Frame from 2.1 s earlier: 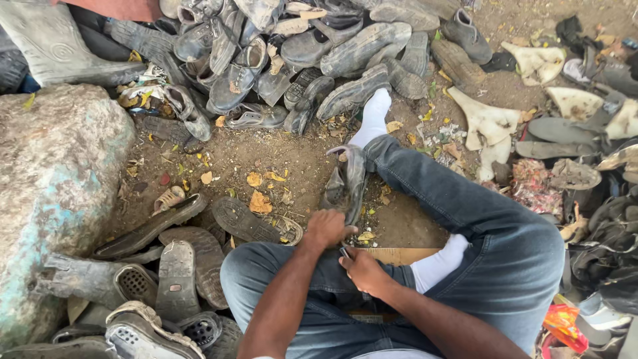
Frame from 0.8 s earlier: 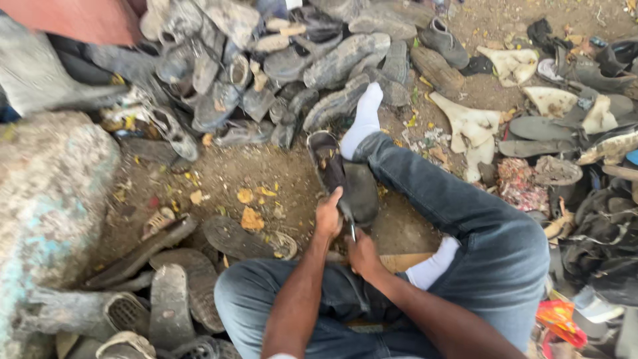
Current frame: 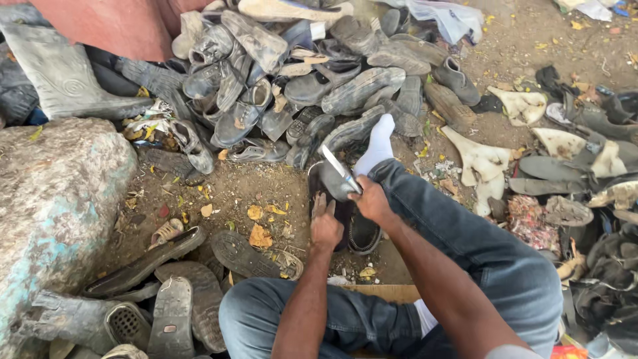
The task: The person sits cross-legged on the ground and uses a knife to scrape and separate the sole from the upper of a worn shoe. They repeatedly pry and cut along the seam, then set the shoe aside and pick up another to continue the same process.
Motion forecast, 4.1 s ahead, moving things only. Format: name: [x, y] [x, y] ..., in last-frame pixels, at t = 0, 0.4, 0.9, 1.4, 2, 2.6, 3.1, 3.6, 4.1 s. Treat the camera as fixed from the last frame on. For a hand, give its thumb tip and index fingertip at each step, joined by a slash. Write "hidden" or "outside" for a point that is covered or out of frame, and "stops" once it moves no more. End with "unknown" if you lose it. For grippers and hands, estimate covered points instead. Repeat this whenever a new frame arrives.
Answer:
knife: [341, 170] [348, 180] [356, 191] [365, 207] [366, 212] [377, 247] [375, 260] [359, 238] [381, 263]
black slip-on shoe upper: [327, 204] [331, 203] [333, 218] [336, 220] [337, 219] [330, 224] [319, 227] [310, 230] [273, 219]
dark gray insole: [334, 182] [628, 125] outside stops
left hand: [334, 216]/[333, 197] [352, 199]/[342, 173] [346, 192]/[338, 194] [348, 194]/[342, 197] [348, 194]/[341, 197] [334, 195]/[327, 198] [316, 200]/[308, 204] [304, 203]/[296, 206] [256, 203]/[252, 205]
right hand: [345, 195]/[353, 184] [579, 173]/[588, 170] [366, 205]/[368, 203] [377, 224]/[376, 214] [368, 225]/[371, 218] [376, 260]/[378, 249] [376, 265]/[374, 259] [368, 255]/[370, 252] [389, 278]/[398, 280]

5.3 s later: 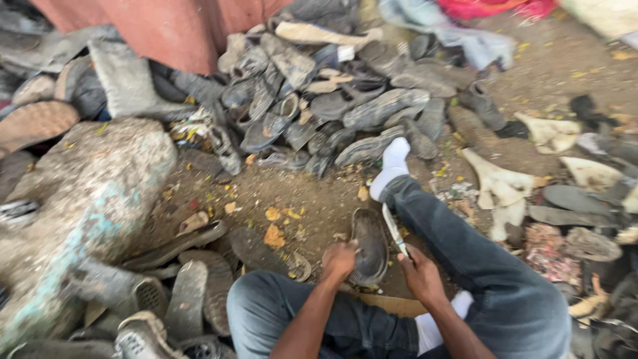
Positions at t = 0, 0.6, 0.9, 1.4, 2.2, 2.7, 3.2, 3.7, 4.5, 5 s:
knife: [395, 231] [375, 247] [370, 252] [373, 236] [376, 232] [373, 227] [366, 200] [375, 217] [370, 228] [362, 227]
small dark lace-up shoe: [330, 152] [330, 152] [333, 153] [333, 220] [367, 209] [364, 213] stops
left hand: [355, 240]/[345, 251] [293, 230]/[290, 214] [329, 178]/[310, 158] [324, 232]/[307, 223] [360, 222]/[359, 214] [358, 230]/[357, 226] [362, 232]/[359, 227] [366, 230]/[361, 230] [358, 233]/[360, 230] [356, 231]/[356, 227]
right hand: [400, 255]/[402, 243] [380, 274]/[382, 254] [375, 275]/[376, 263] [375, 258]/[377, 249] [385, 254]/[384, 254] [383, 247]/[387, 237] [356, 214]/[372, 228] [382, 231]/[385, 224] [387, 259]/[381, 231] [379, 262]/[375, 237]

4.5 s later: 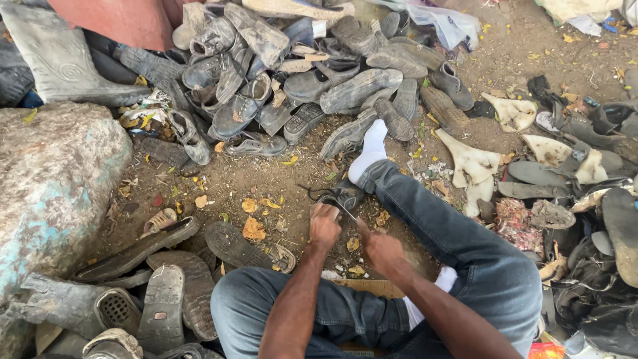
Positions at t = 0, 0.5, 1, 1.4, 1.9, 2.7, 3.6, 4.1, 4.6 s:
knife: [348, 212] [340, 211] [337, 214] [341, 223] [354, 240] [358, 253] [363, 240] [365, 260] [360, 221]
small dark lace-up shoe: [342, 197] [340, 199] [339, 200] [340, 200] [349, 208] [360, 210] [365, 212] [364, 215] [319, 210]
left hand: [337, 218]/[338, 214] [335, 215]/[334, 212] [334, 213]/[330, 207] [337, 214]/[335, 208] [354, 221]/[352, 214] [361, 221]/[360, 215] [371, 215]/[370, 213] [354, 233]/[355, 235] [362, 208]/[357, 202]
right hand: [366, 241]/[359, 214] [358, 245]/[353, 220] [351, 242]/[349, 222] [348, 240]/[345, 234] [355, 252]/[351, 243] [355, 266]/[356, 246] [355, 252]/[362, 239] [364, 273]/[362, 260] [358, 225]/[357, 211]

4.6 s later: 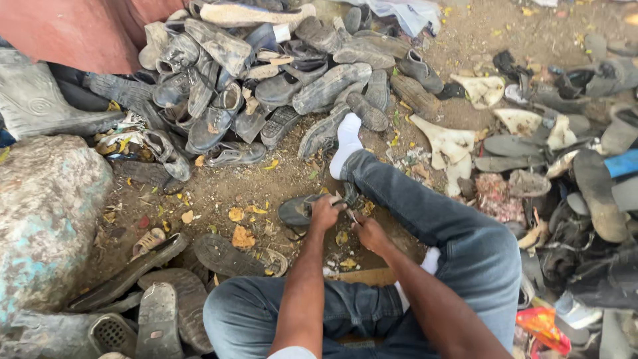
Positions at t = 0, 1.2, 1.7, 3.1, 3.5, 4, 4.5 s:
knife: [350, 214] [347, 231] [350, 216] [346, 251] [337, 262] [333, 259] [365, 250]
small dark lace-up shoe: [307, 209] [315, 208] [329, 208] [322, 210] [323, 207] [328, 209] [339, 196]
left hand: [350, 201]/[345, 197] [327, 175]/[326, 175] [346, 203]/[333, 196] [330, 191]/[329, 191] [323, 186]/[323, 187] [344, 197]/[321, 189] [354, 194]/[320, 187]
right hand: [348, 219]/[345, 206] [344, 235]/[343, 225] [350, 225]/[348, 213] [347, 260]/[343, 253] [337, 272]/[337, 262] [336, 273]/[333, 273] [357, 251]/[358, 242]

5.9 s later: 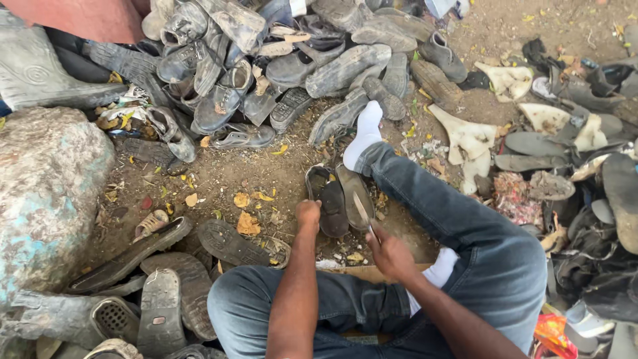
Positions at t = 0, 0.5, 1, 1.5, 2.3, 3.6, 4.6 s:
knife: [365, 216] [344, 189] hidden hidden [388, 209] [359, 217] [361, 201]
left hand: [324, 196]/[320, 197] [336, 190]/[327, 187] [337, 190]/[334, 188] [337, 188]/[332, 182] [339, 177]/[333, 167] [360, 172]/[343, 181] [327, 150]/[302, 140]
right hand: [369, 239]/[372, 224] [342, 190]/[346, 188] [359, 205]/[364, 209] [359, 215]/[356, 205] [398, 219]/[395, 213] [361, 221]/[360, 212] [362, 218]/[365, 202]

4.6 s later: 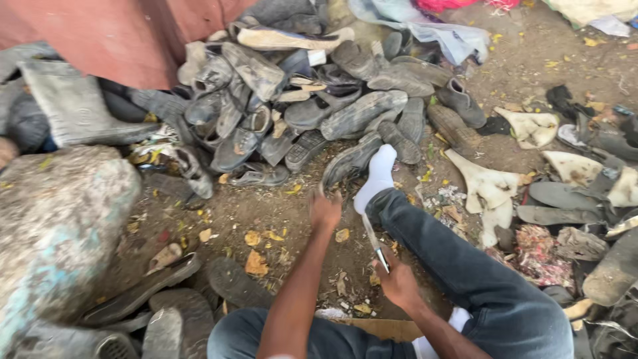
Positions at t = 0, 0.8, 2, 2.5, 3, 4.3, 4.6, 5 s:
knife: [375, 242] [385, 227] [350, 243] [346, 245] [345, 248] [353, 284] [380, 286] [373, 295]
dusty black shoe with ridged sole: [350, 163] [305, 236] [343, 228] [342, 229] [344, 231] [356, 241] [370, 250] [372, 251]
left hand: [342, 188]/[317, 177] [322, 248]/[311, 241] [338, 248]/[338, 247] [333, 248]/[333, 246] [334, 242]/[331, 241] [356, 244]/[354, 243] [380, 250]/[380, 251] [380, 246]/[377, 252]
right hand: [375, 261]/[379, 243] [384, 247]/[388, 230] [361, 260]/[359, 250] [359, 269]/[353, 247] [353, 272]/[355, 259] [352, 293]/[353, 288] [376, 312]/[381, 305] [373, 308]/[374, 303]

